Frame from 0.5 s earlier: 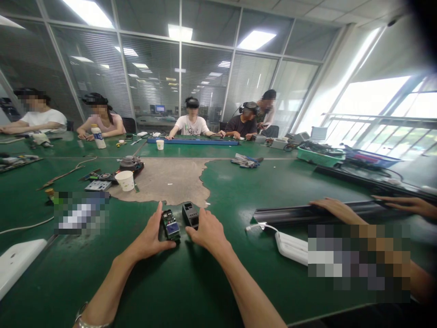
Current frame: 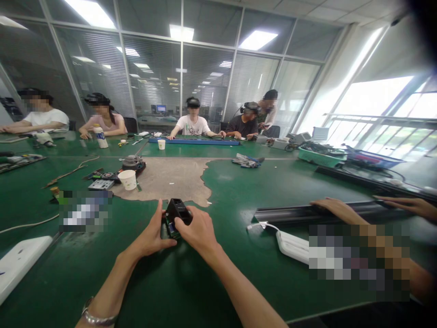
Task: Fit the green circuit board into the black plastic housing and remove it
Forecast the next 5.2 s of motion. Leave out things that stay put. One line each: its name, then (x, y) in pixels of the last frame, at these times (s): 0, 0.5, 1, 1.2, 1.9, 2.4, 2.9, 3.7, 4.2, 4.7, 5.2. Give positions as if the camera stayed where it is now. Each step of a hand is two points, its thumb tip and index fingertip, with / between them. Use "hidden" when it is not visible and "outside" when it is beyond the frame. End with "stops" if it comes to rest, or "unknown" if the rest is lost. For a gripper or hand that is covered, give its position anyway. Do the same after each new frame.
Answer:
black plastic housing: (179, 212) (171, 216) (170, 220) (171, 221) (189, 207) (193, 215) (182, 210) (171, 221) (173, 219) (196, 219) (195, 218)
green circuit board: (171, 227) (163, 231) (167, 229) (168, 228) (173, 225) (172, 223) (172, 226) (168, 229) (165, 231) (173, 228) (169, 228)
right hand: (182, 218)/(186, 215) (171, 224)/(178, 219) (171, 233)/(179, 226) (170, 233)/(179, 225) (190, 216)/(197, 211) (191, 226)/(201, 217) (185, 218)/(187, 213) (173, 231)/(179, 225) (174, 229)/(181, 222) (197, 229)/(203, 224) (197, 227)/(200, 218)

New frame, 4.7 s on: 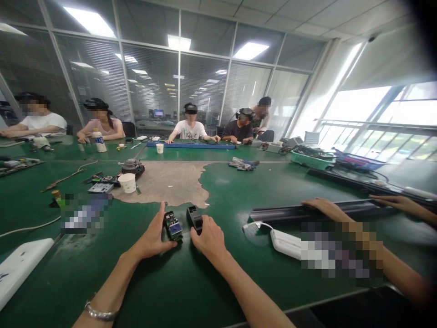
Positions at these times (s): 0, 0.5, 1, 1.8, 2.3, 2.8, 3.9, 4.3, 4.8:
black plastic housing: (195, 218) (194, 217) (172, 215) (170, 220) (191, 214) (191, 215) (170, 220) (169, 221) (188, 212)
green circuit board: (173, 227) (170, 227) (162, 227) (168, 227) (172, 226) (172, 224) hidden hidden (172, 227)
right hand: (196, 227)/(202, 223) (196, 225)/(199, 217) (173, 223)/(178, 216) (169, 230)/(175, 223) (192, 220)/(198, 217) (191, 223)/(198, 221) (169, 230)/(177, 225) (170, 230)/(177, 224) (190, 219)/(196, 217)

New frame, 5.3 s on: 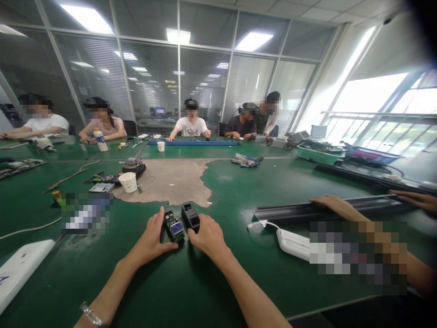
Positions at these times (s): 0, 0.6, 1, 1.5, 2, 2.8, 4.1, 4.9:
black plastic housing: (190, 217) (172, 219) (171, 224) (173, 221) (189, 216) (173, 214) (173, 217) (193, 217)
green circuit board: (174, 227) (163, 234) (166, 232) (169, 230) (172, 228) (166, 230) (166, 232) (174, 228)
right hand: (193, 228)/(199, 222) (175, 230)/(180, 224) (173, 237)/(180, 230) (173, 230)/(179, 226) (193, 225)/(199, 220) (175, 222)/(181, 217) (175, 225)/(180, 220) (194, 229)/(202, 221)

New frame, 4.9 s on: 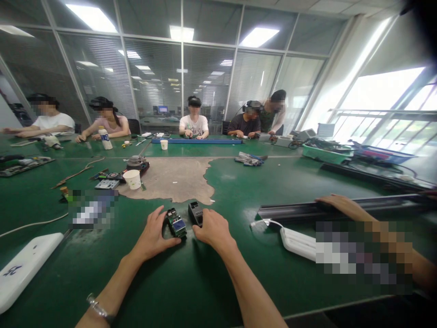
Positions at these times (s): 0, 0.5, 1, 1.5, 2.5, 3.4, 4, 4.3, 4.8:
black plastic housing: (196, 213) (182, 205) (174, 216) (173, 221) (192, 210) (180, 211) (173, 222) (173, 222) (186, 203)
right hand: (196, 225)/(204, 218) (186, 212)/(189, 204) (174, 227)/(182, 220) (173, 232)/(181, 224) (193, 218)/(201, 216) (183, 218)/(189, 215) (174, 230)/(182, 225) (171, 234)/(182, 224) (188, 214)/(193, 208)

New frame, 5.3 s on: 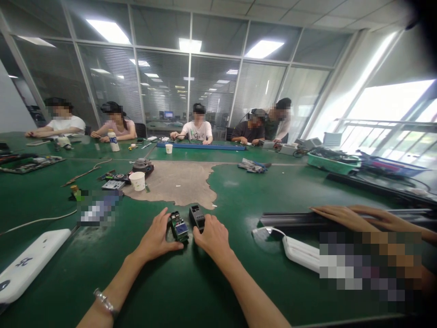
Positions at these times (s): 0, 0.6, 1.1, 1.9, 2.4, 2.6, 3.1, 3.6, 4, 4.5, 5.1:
black plastic housing: (197, 217) (186, 212) (178, 219) (181, 216) (199, 217) (199, 218) (186, 212) (177, 225) (176, 226) (178, 225) (194, 218)
green circuit board: (180, 227) (178, 227) (169, 234) (174, 231) (179, 228) (179, 228) (178, 229) hidden hidden hidden (180, 231)
left hand: (180, 246)/(174, 214) (179, 243)/(174, 214) (177, 247)/(168, 207) (177, 246)/(170, 210) (178, 247)/(172, 214) (178, 246)/(173, 216) (178, 246)/(174, 217) (176, 245)/(168, 209) (177, 244)/(168, 207) stops
right hand: (198, 227)/(205, 223) (188, 219)/(192, 218) (178, 227)/(185, 223) (182, 224)/(189, 221) (200, 229)/(209, 222) (198, 230)/(208, 222) (188, 221)/(191, 215) (179, 235)/(184, 227) (178, 239)/(183, 221) (182, 235)/(183, 224) (201, 229)/(204, 221)

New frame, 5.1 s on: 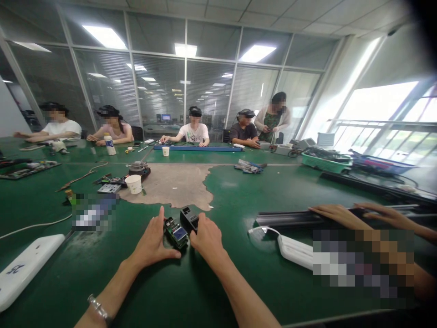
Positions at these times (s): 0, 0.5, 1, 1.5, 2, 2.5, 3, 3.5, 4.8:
black plastic housing: (190, 220) (190, 213) (175, 219) (173, 226) (174, 225) (185, 211) (189, 221) (180, 214) (173, 225)
left hand: (178, 254)/(165, 208) (181, 245)/(164, 206) (174, 249)/(159, 206) (174, 247)/(159, 206) (178, 249)/(164, 208) (178, 247)/(160, 207) (175, 245)/(159, 208) (174, 245)/(157, 207) (177, 247)/(161, 208)
right hand: (197, 230)/(199, 222) (195, 220)/(195, 208) (178, 228)/(180, 213) (175, 233)/(177, 224) (176, 234)/(181, 229) (188, 219)/(191, 215) (191, 228)/(197, 225) (185, 220)/(186, 212) (172, 233)/(178, 229)

